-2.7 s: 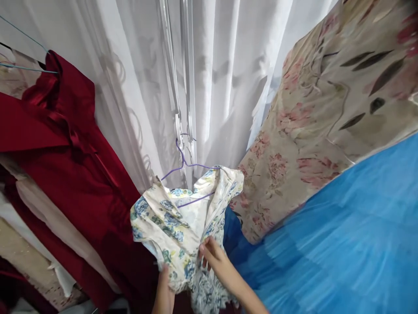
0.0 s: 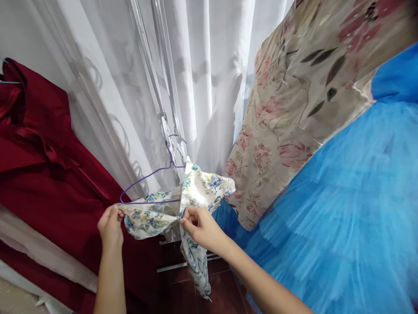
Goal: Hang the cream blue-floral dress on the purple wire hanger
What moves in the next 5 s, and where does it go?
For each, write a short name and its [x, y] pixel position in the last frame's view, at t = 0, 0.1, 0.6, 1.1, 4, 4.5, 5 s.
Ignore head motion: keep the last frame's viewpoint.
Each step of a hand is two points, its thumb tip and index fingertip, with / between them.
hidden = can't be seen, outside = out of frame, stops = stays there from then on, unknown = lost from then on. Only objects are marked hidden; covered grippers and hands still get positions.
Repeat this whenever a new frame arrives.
cream blue-floral dress: [186, 218] [196, 223] [226, 270] [224, 229] [186, 225] [179, 232] [197, 229]
purple wire hanger: [168, 181] [168, 181] [168, 181] [168, 181] [187, 175] [186, 176] [176, 180]
left hand: [120, 205]/[119, 208] [137, 215]/[136, 220] [223, 237]/[222, 227] [199, 241]/[197, 259] [185, 264]/[183, 258] unknown
right hand: [181, 222]/[187, 227] [190, 226]/[194, 232] [219, 236]/[223, 247] [218, 171]/[217, 175] [197, 233]/[199, 249] [189, 229]/[194, 239] [203, 239]/[209, 248]

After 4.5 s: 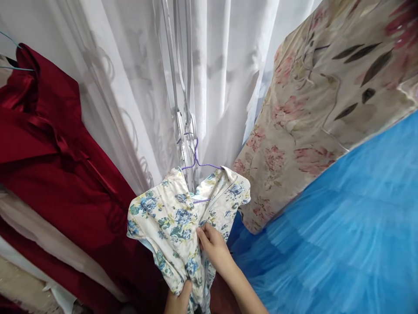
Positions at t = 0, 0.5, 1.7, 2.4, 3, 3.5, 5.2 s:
cream blue-floral dress: [186, 231] [205, 230] [188, 219] [220, 261] [263, 259] [210, 236] [196, 265]
purple wire hanger: [197, 175] [186, 179] [186, 179] [186, 179] [186, 179] [186, 179] hidden
right hand: [197, 229]/[202, 240] [212, 241]/[218, 250] [196, 188]/[202, 197] [208, 245]/[209, 237] [264, 208]/[257, 209] [225, 182]/[213, 173] [286, 287]/[242, 285]

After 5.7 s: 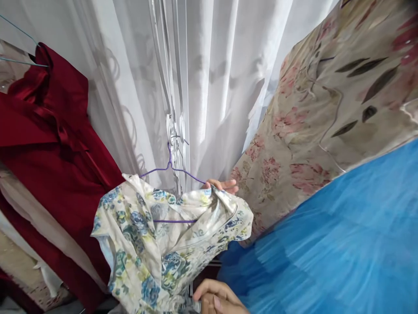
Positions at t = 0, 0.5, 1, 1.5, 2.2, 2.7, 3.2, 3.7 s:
cream blue-floral dress: [167, 244] [166, 220] [168, 217] [179, 235] [173, 224] [198, 236] [219, 296] [188, 248]
right hand: [209, 295]/[192, 295] [167, 237]/[170, 245] [169, 237]/[173, 249] [173, 185]/[176, 197] [172, 208]/[179, 216] [194, 238]/[196, 244] [222, 261]/[219, 268] [207, 183]/[206, 183]

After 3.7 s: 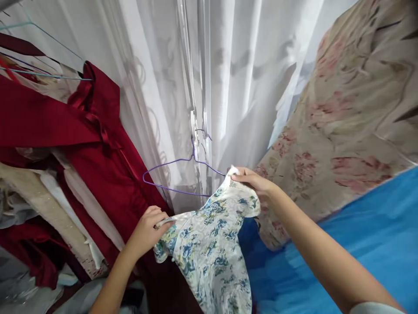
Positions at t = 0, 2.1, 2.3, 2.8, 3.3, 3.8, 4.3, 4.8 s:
cream blue-floral dress: [214, 240] [210, 219] [196, 230] [190, 220] [195, 228] [209, 219] [197, 209] [190, 214]
purple wire hanger: [191, 174] [217, 166] [199, 177] [201, 174] [205, 175] [193, 173] stops
left hand: [173, 225]/[168, 229] [162, 209]/[180, 207] [169, 222]/[170, 217] [179, 237]/[180, 234] [186, 247]/[184, 241] [208, 241]/[209, 242] [205, 239]/[207, 240] [195, 177]/[199, 175]
right hand: [232, 179]/[230, 179] [273, 200]/[259, 196] [258, 209]/[251, 211] [200, 233]/[200, 236] [204, 232]/[206, 238] [208, 239]/[211, 248] [204, 175]/[204, 183] [201, 181]/[207, 190]

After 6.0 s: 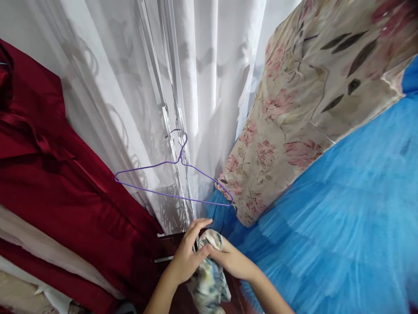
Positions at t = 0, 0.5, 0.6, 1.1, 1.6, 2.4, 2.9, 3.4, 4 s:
cream blue-floral dress: [209, 275] [201, 237] [192, 235] [183, 209] [186, 225] [132, 254] [191, 249] [179, 224] [174, 218]
purple wire hanger: [178, 177] [178, 177] [178, 177] [178, 177] [177, 175] [121, 186] [182, 180] [175, 176] [167, 173]
left hand: [212, 247]/[215, 230] [169, 225]/[173, 226] [159, 221]/[162, 222] [119, 182]/[125, 183] [149, 169]/[147, 170] [163, 148]/[161, 170] [215, 159]/[226, 172] [160, 254]/[166, 248] [172, 248]/[171, 238]
right hand: [203, 250]/[198, 252] [218, 178]/[215, 177] [214, 176]/[209, 172] [215, 177]/[207, 172] [231, 188]/[228, 198] [233, 267]/[211, 274] [239, 280]/[224, 285] [190, 230]/[195, 233] [181, 244]/[184, 250]

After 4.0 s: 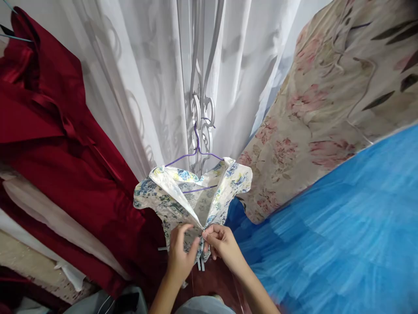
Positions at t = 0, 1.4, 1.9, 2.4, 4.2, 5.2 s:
cream blue-floral dress: [193, 209] [203, 205] [203, 198] [225, 236] [226, 214] [200, 205]
left hand: [191, 237]/[190, 228] [197, 198]/[198, 188] [143, 163]/[146, 167] unknown
right hand: [202, 235]/[204, 240] [209, 173]/[210, 179] [206, 195]/[212, 201] [224, 228]/[223, 221] [235, 163]/[223, 161] [230, 171]/[228, 174]

